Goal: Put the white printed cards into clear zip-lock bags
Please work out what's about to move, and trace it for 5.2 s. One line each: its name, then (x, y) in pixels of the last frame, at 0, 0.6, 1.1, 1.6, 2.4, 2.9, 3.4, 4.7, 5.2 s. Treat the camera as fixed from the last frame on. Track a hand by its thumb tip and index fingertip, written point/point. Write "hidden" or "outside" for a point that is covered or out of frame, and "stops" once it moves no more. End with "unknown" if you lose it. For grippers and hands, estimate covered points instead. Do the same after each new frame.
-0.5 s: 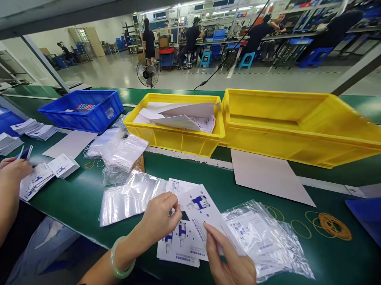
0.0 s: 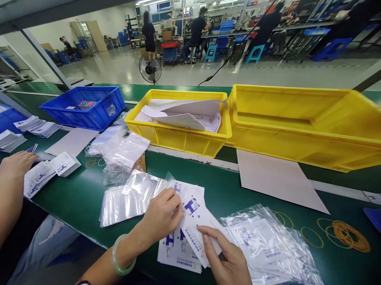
white printed card: (201, 226) (196, 230) (179, 238) (195, 261) (191, 260) (185, 254) (197, 265) (261, 245) (261, 245)
clear zip-lock bag: (173, 198) (180, 210) (179, 236) (195, 255) (191, 256) (185, 251) (197, 263) (261, 245) (261, 245)
white printed card: (180, 249) (180, 249) (180, 249) (180, 249) (180, 249) (180, 249) (180, 249) (194, 264) (190, 256)
left hand: (178, 203)/(179, 210) (182, 211)/(183, 219) (181, 215)/(176, 231) (186, 235)/(184, 237) (192, 254)/(180, 258) (191, 258)/(181, 258) (201, 266)/(198, 271) (156, 206)/(158, 206) (143, 201)/(144, 206)
right hand: (205, 236)/(196, 230) (193, 231)/(183, 227) (183, 244)/(191, 217) (210, 249)/(193, 256) (202, 253)/(191, 262) unknown

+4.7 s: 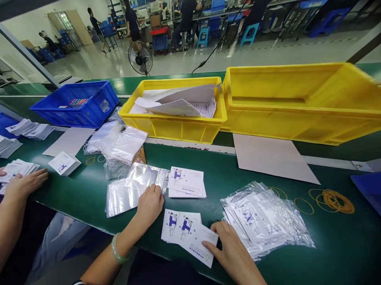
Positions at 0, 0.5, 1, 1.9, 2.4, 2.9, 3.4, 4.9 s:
white printed card: (198, 241) (194, 233) (180, 230) (189, 228) (191, 226) (198, 247) (168, 232) (191, 245)
clear zip-lock bag: (146, 184) (141, 183) (185, 212) (177, 213) (162, 211) (171, 217) (168, 230) (191, 242)
left hand: (159, 195)/(161, 194) (145, 190)/(146, 195) (178, 228)/(167, 235) (173, 227)/(172, 238) (156, 212)/(156, 224) (169, 219)/(172, 233) (166, 222)/(161, 237) (196, 243)/(194, 249)
right hand: (208, 239)/(210, 237) (206, 226)/(199, 223) (181, 224)/(178, 233) (188, 223)/(187, 229) (199, 221)/(198, 230) (210, 250)/(200, 241) (196, 255)/(195, 226) (202, 244)/(198, 254)

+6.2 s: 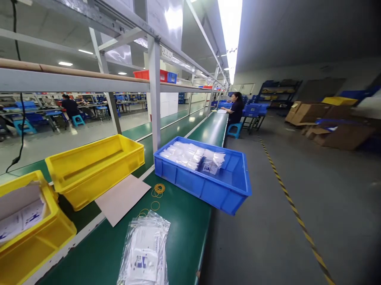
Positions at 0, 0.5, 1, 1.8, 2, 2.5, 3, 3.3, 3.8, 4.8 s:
white printed card: hidden hidden outside (144, 265) stops
clear zip-lock bag: hidden hidden outside (144, 265) stops

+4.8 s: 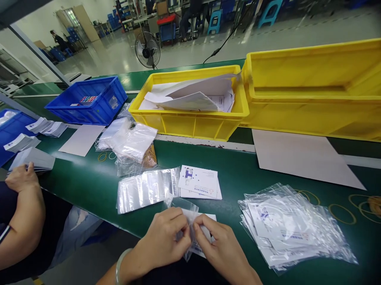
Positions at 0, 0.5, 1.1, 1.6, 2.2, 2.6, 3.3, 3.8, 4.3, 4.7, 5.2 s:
white printed card: (199, 231) (200, 235) (202, 240) (176, 220) (198, 239) (198, 239) (208, 247) (239, 263) (283, 229) stops
clear zip-lock bag: (183, 222) (182, 213) (183, 211) (176, 220) (198, 235) (198, 237) (208, 245) (239, 255) (283, 229) stops
white printed card: (201, 230) (201, 230) (201, 230) (201, 230) (201, 230) (201, 230) (201, 230) (201, 230) (206, 234) (219, 230) (218, 233)
left hand: (183, 226)/(182, 238) (176, 214)/(178, 227) (185, 220)/(189, 232) (174, 209)/(168, 225) (192, 229)/(188, 222) (193, 237)/(186, 244) (206, 246)/(201, 249) (224, 268)/(213, 222) (213, 265)/(219, 220) (172, 193)/(172, 190) (164, 191)/(165, 199)

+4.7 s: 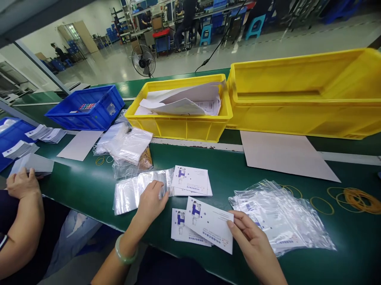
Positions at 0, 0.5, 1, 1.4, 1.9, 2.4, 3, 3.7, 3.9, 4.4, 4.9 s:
white printed card: (209, 224) (209, 227) (183, 232) (174, 238) (178, 236) (182, 236) (187, 237) (190, 234) (192, 237) (219, 225) (175, 216)
clear zip-lock bag: (152, 186) (150, 185) (143, 185) (168, 202) (174, 205) (176, 206) (179, 208) (182, 219) (183, 224) (176, 217) (175, 216)
left hand: (167, 193)/(166, 189) (159, 191)/(160, 199) (145, 191)/(148, 191) (165, 218)/(171, 223) (172, 220)/(176, 224) (172, 223)/(174, 232) (180, 228)/(180, 234) (175, 227)/(174, 240) (179, 229)/(179, 240) (168, 213)/(169, 224) (173, 213)/(171, 228)
right hand: (226, 218)/(222, 216) (224, 219)/(223, 217) (194, 222)/(187, 220) (175, 224)/(168, 218) (177, 224)/(170, 225) (179, 227)/(173, 227) (185, 225)/(180, 233) (191, 226)/(189, 234) (191, 223)/(190, 235) (242, 237)/(234, 227) (210, 241)/(202, 212)

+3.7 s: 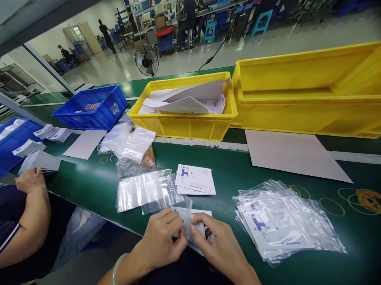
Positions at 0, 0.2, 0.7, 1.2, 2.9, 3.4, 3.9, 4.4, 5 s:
white printed card: (193, 232) (194, 235) (222, 224) (178, 214) (256, 208) stops
clear zip-lock bag: (185, 218) (186, 222) (179, 215) (178, 214) (256, 208) stops
clear zip-lock bag: hidden hidden hidden hidden (161, 190) (152, 184) (152, 183) (153, 185) (167, 205)
left hand: (178, 225)/(177, 237) (182, 227)/(182, 237) (171, 211)/(172, 222) (176, 211)/(174, 226) (151, 197)/(142, 185) (136, 177)/(134, 165) (159, 195)/(161, 198) (150, 196)/(153, 195) (170, 218)/(174, 220)
right hand: (194, 224)/(192, 232) (195, 221)/(193, 233) (246, 235)/(238, 225) (214, 239)/(206, 210) (314, 229)/(329, 222) (207, 223)/(216, 216) (208, 216)/(216, 226) (203, 213)/(211, 218) (193, 226)/(186, 222)

